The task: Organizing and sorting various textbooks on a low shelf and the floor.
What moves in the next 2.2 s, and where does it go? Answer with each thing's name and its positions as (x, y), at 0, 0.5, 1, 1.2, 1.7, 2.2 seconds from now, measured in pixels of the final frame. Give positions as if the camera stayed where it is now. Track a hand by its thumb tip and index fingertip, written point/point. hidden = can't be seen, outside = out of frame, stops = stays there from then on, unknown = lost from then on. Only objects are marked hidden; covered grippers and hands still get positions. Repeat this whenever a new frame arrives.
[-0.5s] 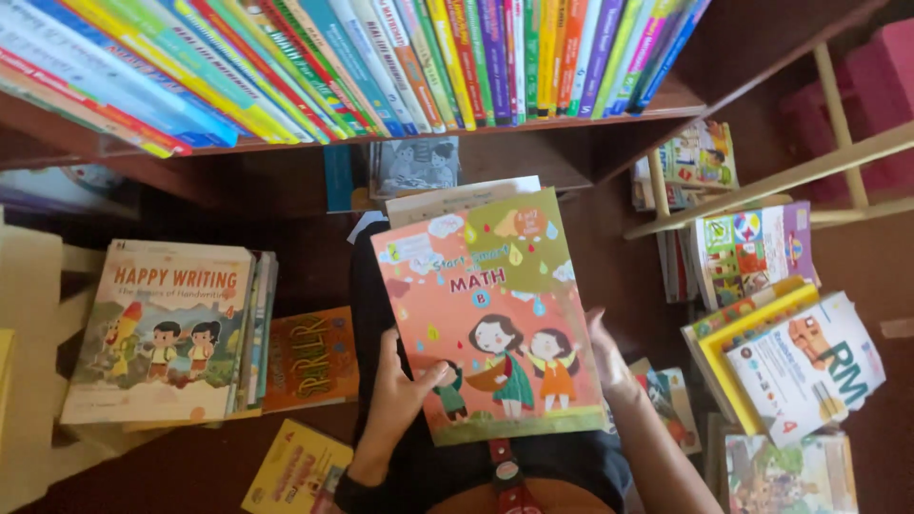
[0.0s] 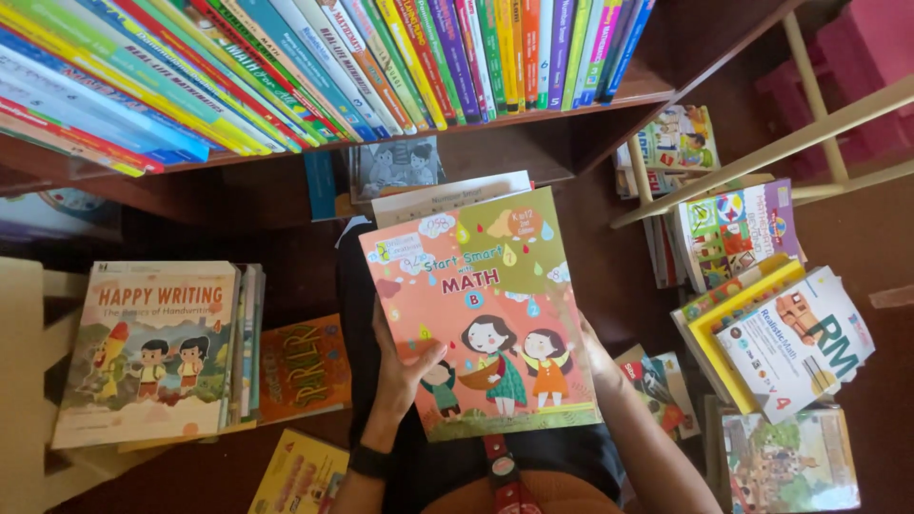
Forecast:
stack of books with pink Start Smart Math cover: (483, 311) (462, 325) (459, 312) (450, 317) (444, 292) (448, 300)
stack of books with white RM Realistic Math cover: (781, 340) (781, 340) (781, 340) (781, 340) (800, 343) (793, 342)
left hand: (443, 346)/(388, 295) (419, 340)/(371, 298) (415, 335)/(356, 301) (410, 336)/(371, 308) (407, 319)/(377, 291) (409, 322)/(376, 299)
right hand: (567, 330)/(550, 293) (550, 332)/(539, 286) (578, 291)/(574, 279) (651, 324)/(642, 323) (755, 372)/(711, 374) (764, 370)/(741, 357)

